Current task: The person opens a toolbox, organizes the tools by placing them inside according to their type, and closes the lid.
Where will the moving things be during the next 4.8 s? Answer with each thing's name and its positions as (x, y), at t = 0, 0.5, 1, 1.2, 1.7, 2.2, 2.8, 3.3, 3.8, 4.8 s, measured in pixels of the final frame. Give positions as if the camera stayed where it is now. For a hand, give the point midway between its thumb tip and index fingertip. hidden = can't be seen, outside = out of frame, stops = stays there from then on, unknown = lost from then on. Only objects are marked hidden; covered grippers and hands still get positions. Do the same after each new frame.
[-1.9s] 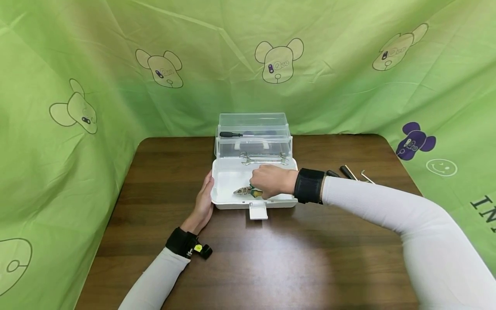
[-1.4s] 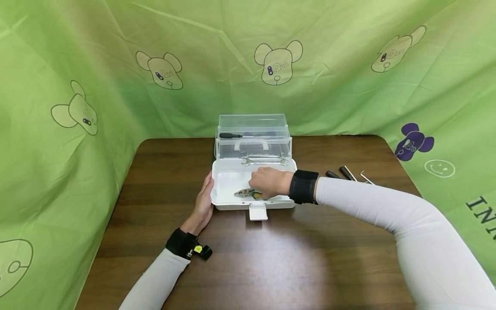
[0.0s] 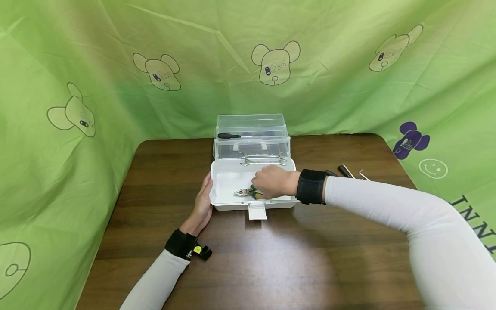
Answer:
right hand: (268, 192) (274, 191) (285, 183) (290, 178) (312, 164) (333, 157) (343, 161) (344, 167) (338, 173) (341, 180)

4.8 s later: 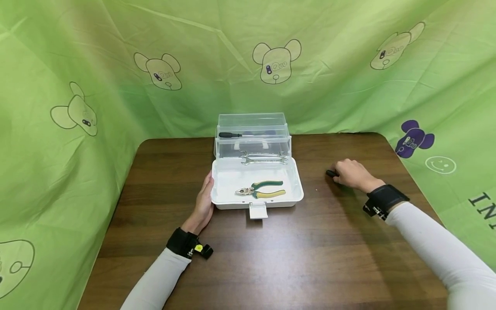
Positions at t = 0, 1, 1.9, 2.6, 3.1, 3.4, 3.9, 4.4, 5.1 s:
black-handled screwdriver: (335, 175) (333, 173) (327, 163) (320, 145) (302, 133) (292, 129) (276, 125) (265, 127) (261, 132)
right hand: (342, 179) (341, 177) (331, 167) (324, 148) (307, 136) (297, 132) (282, 128) (271, 129) (269, 132)

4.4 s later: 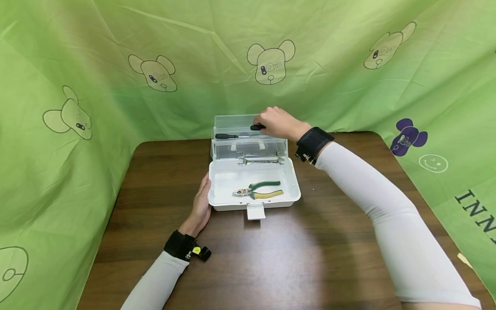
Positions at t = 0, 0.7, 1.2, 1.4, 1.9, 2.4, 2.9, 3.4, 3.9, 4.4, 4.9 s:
right hand: (267, 130) (265, 132) (267, 131) (267, 132) (263, 131) (274, 133) (302, 132) (329, 142) (343, 153) (350, 167) (351, 172)

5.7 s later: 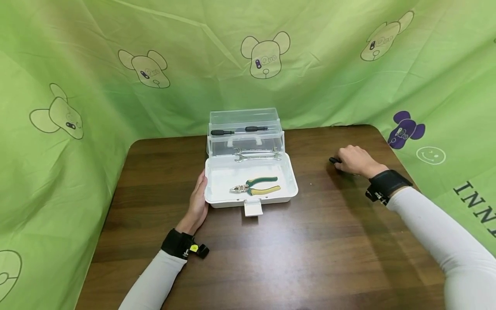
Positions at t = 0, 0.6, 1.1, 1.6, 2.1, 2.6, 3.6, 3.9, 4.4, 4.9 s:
black-handled screwdriver: (338, 161) (333, 151) (328, 142) (319, 131) (300, 124) (282, 123) (254, 125) (252, 128) stops
right hand: (346, 165) (340, 156) (334, 146) (328, 134) (311, 126) (291, 125) (262, 126) (259, 129) stops

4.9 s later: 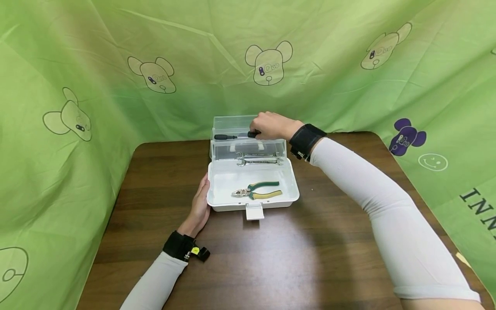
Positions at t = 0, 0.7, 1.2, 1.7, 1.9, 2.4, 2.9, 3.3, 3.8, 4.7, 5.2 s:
right hand: (263, 136) (266, 134) (270, 132) (291, 128) (298, 129) (316, 139) (337, 149) (352, 154) (355, 163) (355, 170) (358, 167)

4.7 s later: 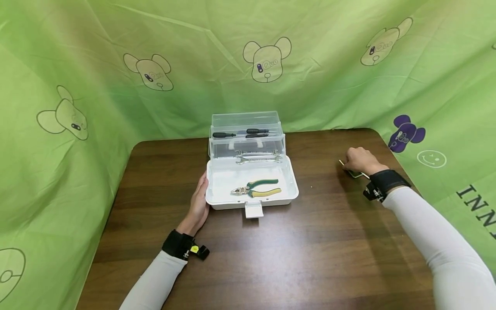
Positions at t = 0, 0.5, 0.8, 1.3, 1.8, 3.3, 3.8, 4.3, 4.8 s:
silver L-shaped hex key: (348, 171) (347, 170) (347, 169) (345, 171) (342, 173) (319, 144) (306, 131) (286, 121) (271, 118)
right hand: (355, 168) (357, 164) (356, 165) (351, 168) (347, 170) (330, 147) (320, 132) (301, 119) (285, 117)

